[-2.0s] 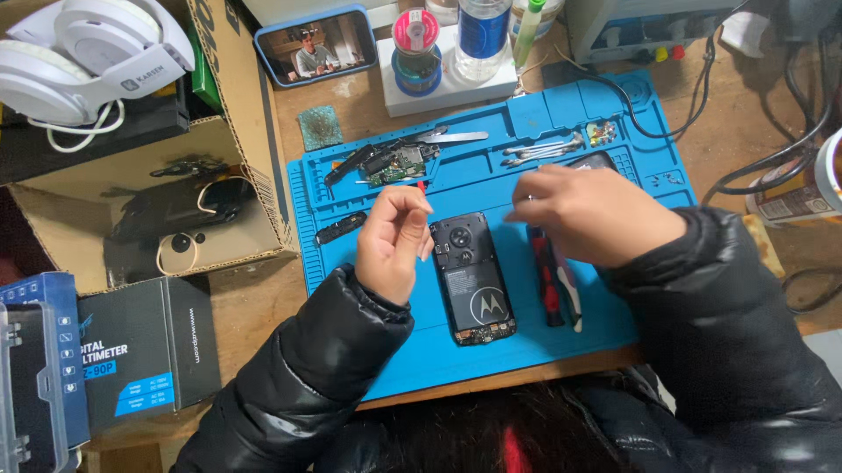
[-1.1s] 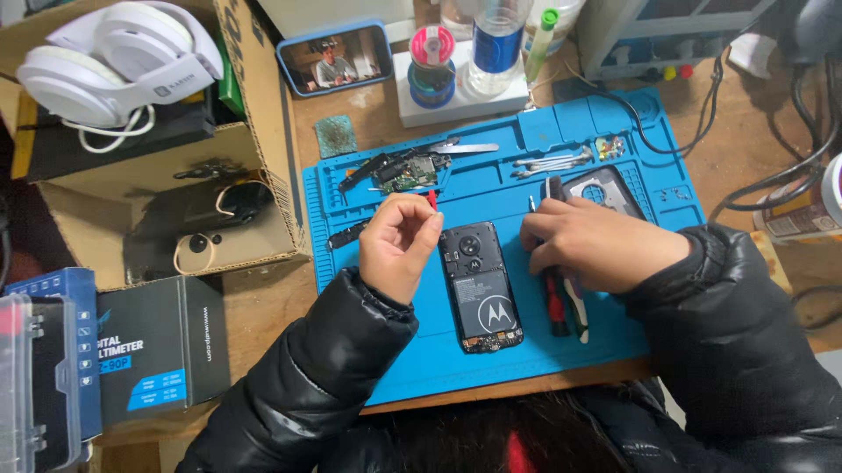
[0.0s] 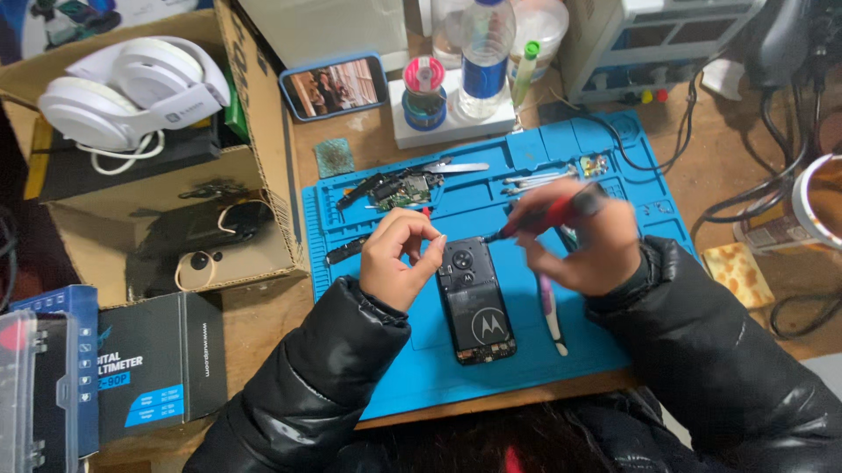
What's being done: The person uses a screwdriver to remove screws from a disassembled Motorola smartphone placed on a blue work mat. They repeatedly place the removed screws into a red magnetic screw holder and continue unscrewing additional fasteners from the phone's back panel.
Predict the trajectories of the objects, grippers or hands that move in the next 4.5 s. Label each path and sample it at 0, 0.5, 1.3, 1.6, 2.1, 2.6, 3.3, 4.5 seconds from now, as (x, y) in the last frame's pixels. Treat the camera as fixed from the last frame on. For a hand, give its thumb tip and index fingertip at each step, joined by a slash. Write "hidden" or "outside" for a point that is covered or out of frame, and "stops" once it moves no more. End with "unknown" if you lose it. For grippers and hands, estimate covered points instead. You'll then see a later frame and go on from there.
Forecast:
red and black screwdriver: (546, 215) (569, 217) (565, 224) (564, 224) (555, 229) (557, 234) (563, 232) (569, 217)
left hand: (441, 235)/(436, 238) (456, 254)/(450, 255) (454, 253)/(450, 256) (452, 251)/(449, 257) (452, 251)/(449, 254) (454, 254)/(450, 255) (455, 257)/(453, 255) (470, 281)/(430, 224)
right hand: (515, 233)/(513, 210) (585, 215)/(581, 203) (574, 222)/(574, 205) (572, 221)/(574, 205) (560, 235)/(569, 212) (560, 239)/(570, 218) (567, 231)/(577, 214) (581, 207)/(581, 197)

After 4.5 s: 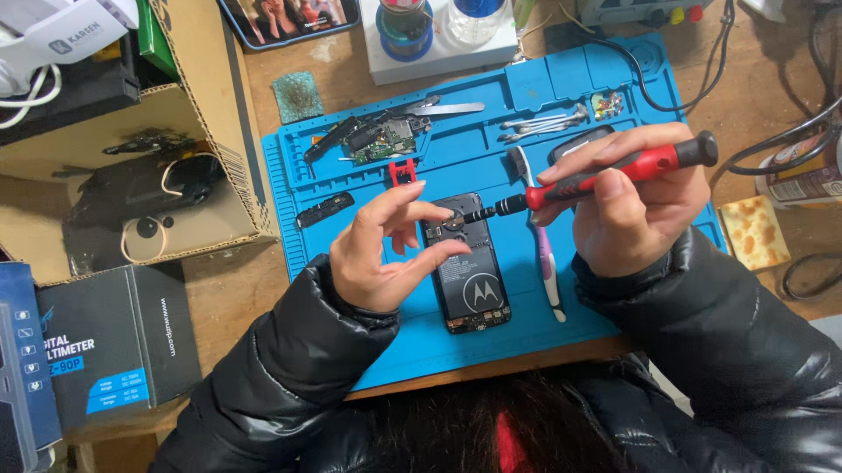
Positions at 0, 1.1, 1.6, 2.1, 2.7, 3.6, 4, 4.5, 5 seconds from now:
red and black screwdriver: (592, 183) (518, 164) (514, 167) (488, 179) hidden hidden (446, 191) (442, 195) (441, 198)
tiny screw: (458, 219) (434, 208) (436, 207) hidden hidden hidden hidden hidden hidden
left hand: (464, 252)/(415, 187) (332, 155)/(349, 182) (314, 159)/(338, 185) (362, 235)/(337, 235) (442, 196)/(480, 176) (440, 185)/(473, 166) (435, 171)/(462, 157) (435, 180)/(464, 161) (430, 172)/(468, 166)
right hand: (607, 168)/(606, 153) (511, 168)/(512, 148) (504, 169)/(505, 152) (465, 197)/(472, 173) (458, 204)/(458, 193) (434, 210)/(440, 181) (434, 209)/(458, 164) (433, 226)/(413, 124) (435, 199)/(430, 168)

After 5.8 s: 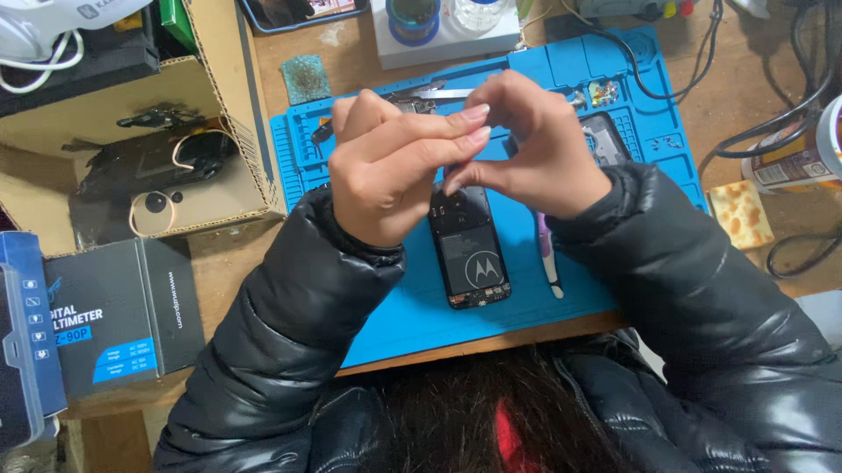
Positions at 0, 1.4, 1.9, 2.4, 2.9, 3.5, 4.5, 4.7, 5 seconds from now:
red and black screwdriver: (453, 169) (449, 175) (449, 175) (485, 178) (505, 180) (482, 161) stops
red magnetic screw holder: hidden hidden hidden hidden (410, 161) (452, 174) (456, 185) stops
left hand: (461, 146)/(483, 141) (448, 150)/(480, 145) (454, 154)/(482, 146) (451, 158)/(498, 136) (401, 182)/(395, 146) (447, 187)/(446, 170) (461, 201)/(456, 170) stops
right hand: (447, 189)/(469, 120) (458, 187)/(430, 123) (454, 184)/(428, 109) (448, 159)/(467, 152) (531, 190)/(496, 191) (483, 187)/(462, 168) (476, 184)/(464, 180) (478, 184)/(464, 179) (476, 191)/(464, 180)

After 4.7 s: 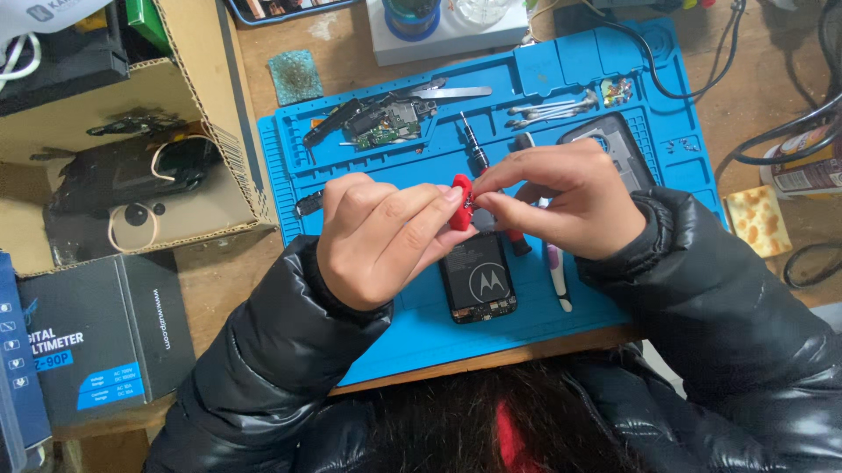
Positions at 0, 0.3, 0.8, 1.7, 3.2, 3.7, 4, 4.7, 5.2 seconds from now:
red magnetic screw holder: (460, 204) (462, 202) (462, 203) (467, 214) (466, 215) (413, 161) stops
left hand: (467, 219)/(464, 190) (467, 218)/(461, 187) (460, 228)/(447, 182) (473, 242)/(460, 197) (474, 251)/(453, 199) (413, 181)/(404, 141) (428, 180)/(408, 121) (452, 203)/(456, 190) (439, 205)/(451, 207)
right hand: (485, 199)/(469, 193) (483, 207)/(469, 195) (495, 206)/(479, 191) (500, 231)/(489, 239) (492, 213)/(498, 227) (504, 148)/(503, 159) (486, 170)/(484, 172) (460, 204)/(460, 210) (486, 204)/(461, 205)

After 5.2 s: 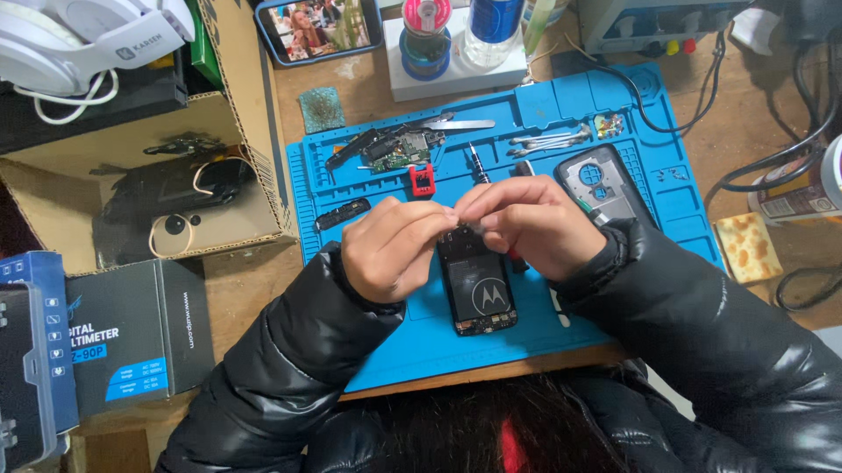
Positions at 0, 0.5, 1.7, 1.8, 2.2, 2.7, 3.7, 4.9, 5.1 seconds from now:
red and black screwdriver: (485, 183) (496, 210) (506, 201) (507, 203) (506, 207) (517, 192) (602, 202) (607, 195) (581, 183)
left hand: (447, 218)/(457, 220) (438, 204)/(438, 208) (423, 185)/(436, 187) (419, 182)/(435, 188) (441, 211)/(451, 220) (452, 226)/(455, 229) (461, 242)/(457, 226) (445, 226)/(443, 209) (423, 204)/(420, 187)
right hand: (489, 221)/(467, 222) (535, 242)/(505, 255) (545, 229)/(509, 238) (538, 230)/(510, 241) (529, 226)/(512, 240) (528, 204)/(507, 202) (638, 206)/(645, 177) (635, 198)/(643, 170) (591, 187)/(604, 159)

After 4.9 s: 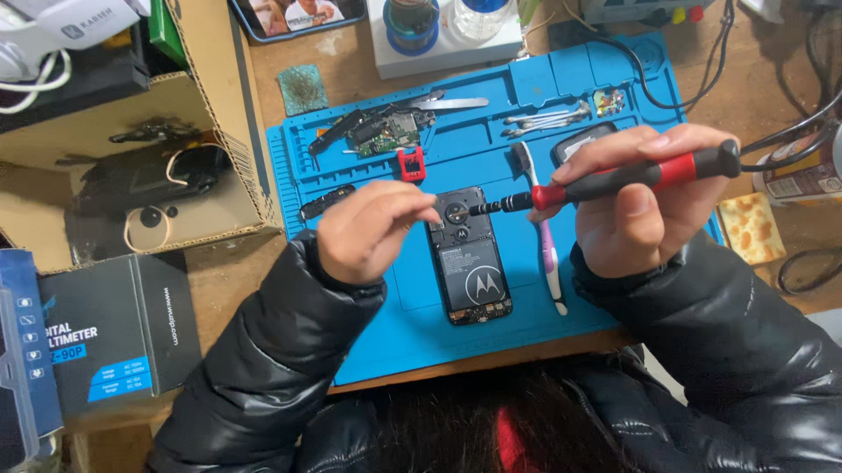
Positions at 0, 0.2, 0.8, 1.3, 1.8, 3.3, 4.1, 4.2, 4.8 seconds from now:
red and black screwdriver: (608, 181) (580, 168) (532, 161) (530, 159) (511, 173) (513, 172) (579, 154) (584, 153) (590, 149)
tiny screw: (459, 213) (461, 207) (461, 200) (460, 198) hidden hidden (462, 193) stops
left hand: (434, 215)/(431, 197) (410, 190)/(406, 173) (412, 191)/(406, 172) (415, 191)/(409, 174) (436, 190)/(432, 162) (452, 155)/(468, 145) (464, 199)/(461, 195) stops
right hand: (638, 184)/(648, 153) (590, 172)/(604, 141) (529, 164)/(543, 139) (525, 163)/(538, 137) (500, 181)/(500, 157) (500, 176)/(507, 147) (592, 149)/(608, 119) (601, 144)/(614, 114) (607, 144)/(620, 115)

